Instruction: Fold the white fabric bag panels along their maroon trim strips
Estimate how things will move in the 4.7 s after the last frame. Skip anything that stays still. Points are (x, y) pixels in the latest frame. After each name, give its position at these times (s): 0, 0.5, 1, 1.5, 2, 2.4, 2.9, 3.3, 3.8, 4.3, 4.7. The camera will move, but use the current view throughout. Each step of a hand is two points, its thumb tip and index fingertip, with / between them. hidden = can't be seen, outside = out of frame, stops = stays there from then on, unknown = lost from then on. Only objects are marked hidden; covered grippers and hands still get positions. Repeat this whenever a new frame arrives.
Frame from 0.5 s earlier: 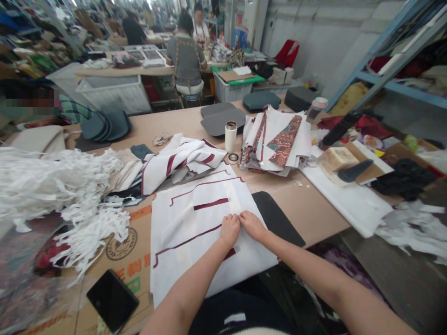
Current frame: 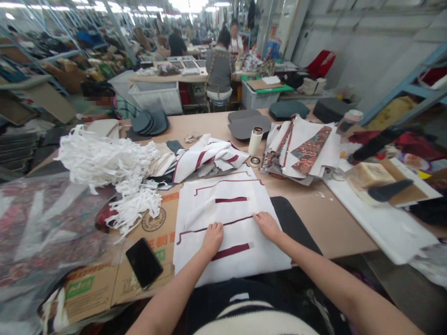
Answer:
left hand: (220, 231)/(223, 229) (199, 238)/(202, 233) (181, 238)/(182, 232) (181, 244)/(182, 244) (179, 247)/(183, 242) (179, 249)/(184, 241) (175, 255)/(181, 249) (179, 247)/(185, 240) (179, 239)/(184, 232) (185, 239)/(187, 240) (186, 243)/(190, 236)
right hand: (259, 221)/(253, 218) (249, 218)/(245, 220) (192, 233)/(191, 231) (190, 233)/(188, 233) (187, 241)/(181, 238) (188, 242)/(181, 239) (189, 239)/(182, 235) (187, 238)/(182, 234) (192, 233)/(191, 234) (188, 239)/(187, 238) (200, 237)/(199, 235)

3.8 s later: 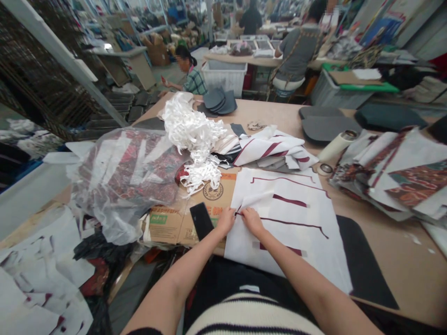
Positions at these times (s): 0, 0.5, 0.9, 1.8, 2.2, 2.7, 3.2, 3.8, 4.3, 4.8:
left hand: (232, 216)/(236, 212) (238, 219)/(238, 220) (238, 222)/(241, 217) (264, 227)/(264, 225) (285, 237)/(284, 235) (280, 230)/(282, 221) (282, 233)/(284, 224) (285, 233)/(286, 226) (288, 230)/(288, 227) (291, 236)/(291, 228)
right hand: (243, 216)/(241, 216) (241, 220)/(239, 219) (251, 223)/(249, 221) (291, 224)/(288, 225) (290, 223)/(288, 225) (291, 227)/(286, 225) (292, 231)/(286, 225) (289, 232)/(285, 226) (312, 230)/(306, 227) (318, 235)/(310, 231)

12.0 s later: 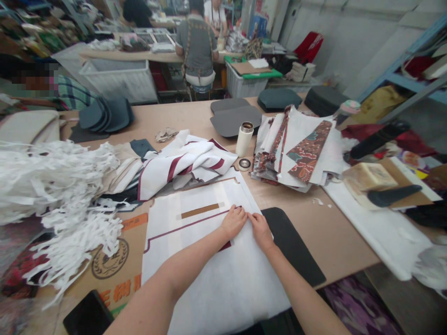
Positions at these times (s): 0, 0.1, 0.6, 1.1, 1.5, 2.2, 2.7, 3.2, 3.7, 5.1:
left hand: (245, 219)/(249, 215) (245, 218)/(247, 215) (229, 211)/(230, 211) (231, 211)/(232, 212) (233, 210)/(236, 210) (233, 213)/(234, 214) (226, 217)/(227, 217) (222, 218)/(223, 218) (211, 225)/(214, 224) (210, 213)/(212, 216)
right hand: (253, 221)/(247, 214) (252, 222)/(246, 214) (245, 206)/(241, 206) (239, 205)/(238, 206) (240, 206)/(239, 208) (241, 213)/(240, 214) (239, 215)/(237, 215) (233, 219)/(227, 214) (234, 220)/(228, 215) (223, 220)/(220, 214)

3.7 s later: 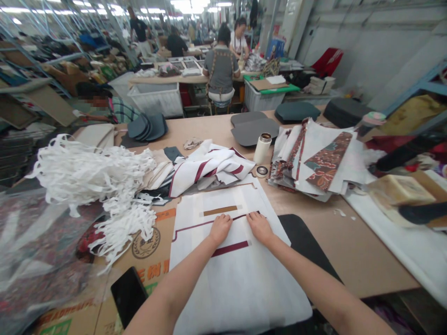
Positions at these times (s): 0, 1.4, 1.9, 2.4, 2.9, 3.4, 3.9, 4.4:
left hand: (230, 224)/(232, 223) (229, 213)/(230, 216) (230, 221)/(231, 220) (228, 223)/(229, 222) (217, 226)/(220, 224) (209, 230)/(211, 227) (198, 228)/(201, 227) (194, 230)/(196, 230)
right hand: (251, 221)/(246, 216) (240, 220)/(238, 214) (239, 222)/(234, 218) (235, 224)/(230, 219) (229, 225)/(223, 221) (220, 229)/(214, 224) (213, 228)/(207, 226) (206, 231)/(202, 230)

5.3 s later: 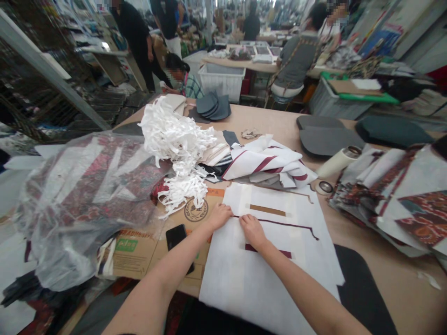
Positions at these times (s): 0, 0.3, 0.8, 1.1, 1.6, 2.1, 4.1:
left hand: (231, 216)/(232, 217) (229, 212)/(230, 214) (221, 219)/(223, 218) (222, 221)/(222, 221) (220, 223)/(224, 219) (213, 225)/(215, 225) (216, 241)/(220, 239)
right hand: (243, 224)/(239, 221) (239, 216)/(236, 215) (229, 216)/(226, 213) (228, 218)/(224, 215) (228, 220)/(222, 214) (230, 214)/(227, 212) (323, 263)/(318, 258)

